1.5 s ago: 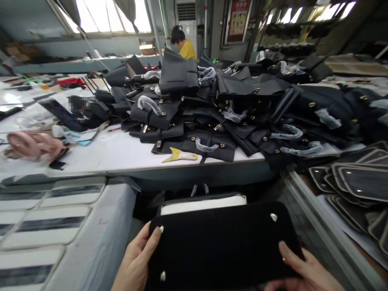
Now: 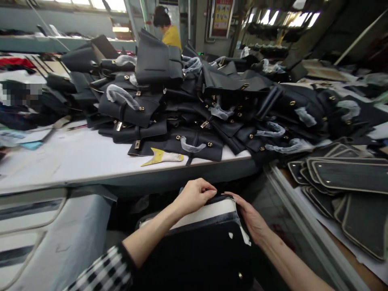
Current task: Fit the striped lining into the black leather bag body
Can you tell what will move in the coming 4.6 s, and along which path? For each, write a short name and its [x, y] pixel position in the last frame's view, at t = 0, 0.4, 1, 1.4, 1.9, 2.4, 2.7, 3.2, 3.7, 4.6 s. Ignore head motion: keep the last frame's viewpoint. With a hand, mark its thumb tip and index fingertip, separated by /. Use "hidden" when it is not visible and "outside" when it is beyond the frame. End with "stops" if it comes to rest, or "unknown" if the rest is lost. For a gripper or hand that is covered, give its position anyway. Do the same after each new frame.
black base panel with metal studs: [194, 260] [194, 260] [194, 260] [194, 260] [194, 260] [194, 260] [194, 260] [194, 260] [183, 255] [196, 250]
black leather bag body with striped lining: [197, 213] [205, 212] [207, 215] [208, 216] [207, 215] [205, 213] [203, 217] [206, 214] [190, 216] [188, 204]
left hand: [215, 194]/[218, 195] [229, 196]/[228, 195] [228, 195]/[230, 196] [230, 198]/[235, 198] [234, 201]/[232, 201] [235, 198]/[236, 201] [233, 196]/[236, 199] [235, 199]/[234, 200] [186, 203]/[186, 197] [102, 261]/[105, 270]
right hand: [233, 197]/[226, 192] [234, 197]/[227, 193] [233, 196]/[226, 190] [236, 200]/[229, 191] [245, 213]/[236, 204] [256, 227]/[243, 216] [251, 224]/[242, 214] [249, 221]/[241, 213] [249, 255]/[240, 255] [230, 222]/[227, 211]

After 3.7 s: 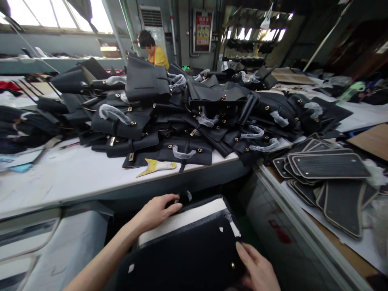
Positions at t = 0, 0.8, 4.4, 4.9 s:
black base panel with metal studs: [182, 257] [192, 248] [187, 240] [197, 237]
black leather bag body with striped lining: [185, 217] [183, 207] [183, 207] hidden
left hand: [180, 205]/[180, 200] [105, 263]/[108, 273] [138, 235]/[135, 229] [129, 244]/[125, 231]
right hand: [239, 244]/[232, 247] [218, 216]/[217, 208] [219, 194]/[219, 191] unknown

